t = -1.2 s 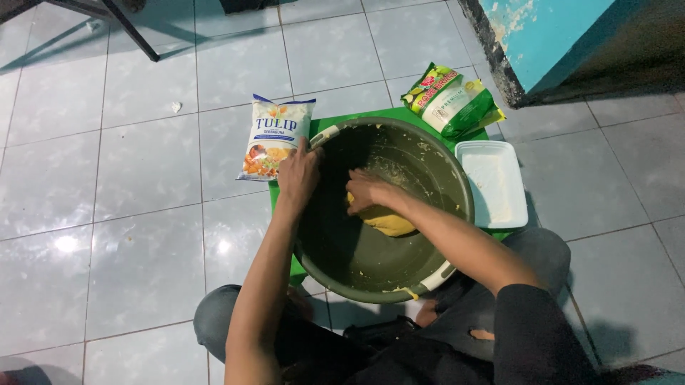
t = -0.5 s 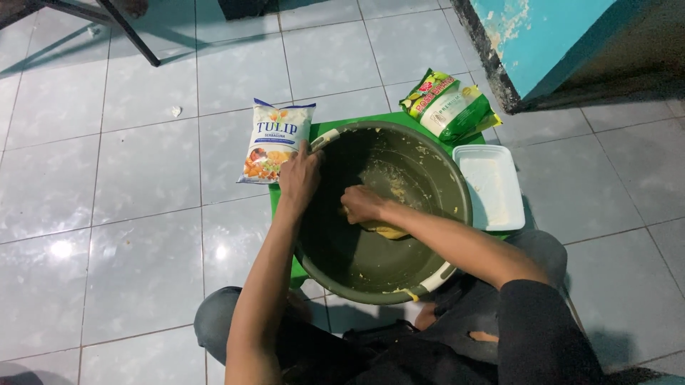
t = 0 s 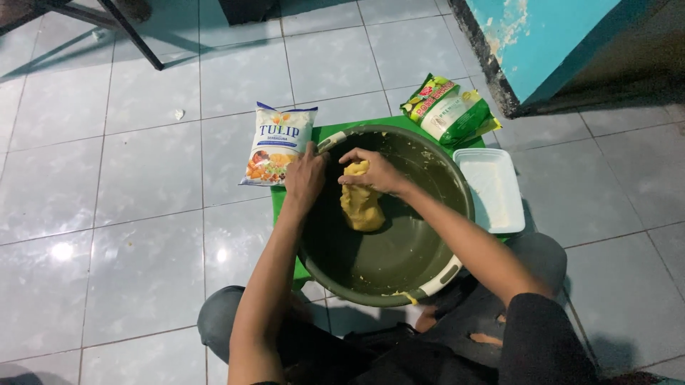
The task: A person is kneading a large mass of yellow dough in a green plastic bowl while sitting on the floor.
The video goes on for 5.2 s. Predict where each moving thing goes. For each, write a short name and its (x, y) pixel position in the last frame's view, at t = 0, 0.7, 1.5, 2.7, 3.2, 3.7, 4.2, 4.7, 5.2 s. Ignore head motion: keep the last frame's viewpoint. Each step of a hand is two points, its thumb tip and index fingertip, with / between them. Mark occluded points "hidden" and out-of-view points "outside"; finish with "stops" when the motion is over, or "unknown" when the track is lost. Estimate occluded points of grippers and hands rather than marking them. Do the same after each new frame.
lump of yellow dough: (361, 198) (360, 209) (359, 204) (361, 221) (361, 212) (363, 216) (363, 230) (358, 209) (361, 214)
right hand: (341, 183)/(340, 163) (339, 228)/(345, 216) (343, 187)/(345, 170) (345, 240)/(347, 219) (329, 209)/(350, 200) (340, 225)/(354, 217) (352, 267)/(337, 249) (352, 193)/(351, 187) (338, 189)/(339, 186)

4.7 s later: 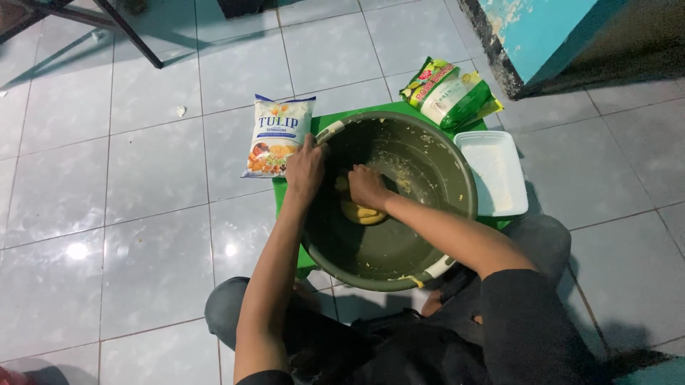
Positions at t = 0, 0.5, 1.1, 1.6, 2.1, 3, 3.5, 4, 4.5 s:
lump of yellow dough: (362, 201) (364, 206) (365, 212) (362, 210) (365, 205) (371, 232) (372, 209) (372, 228) (368, 218)
right hand: (354, 185)/(353, 179) (340, 182)/(341, 178) (332, 213)/(345, 182) (351, 207)/(355, 200) (337, 186)/(344, 167) (361, 265)/(344, 245) (345, 220)/(349, 186) (354, 260)/(342, 230) (355, 235)/(347, 211)

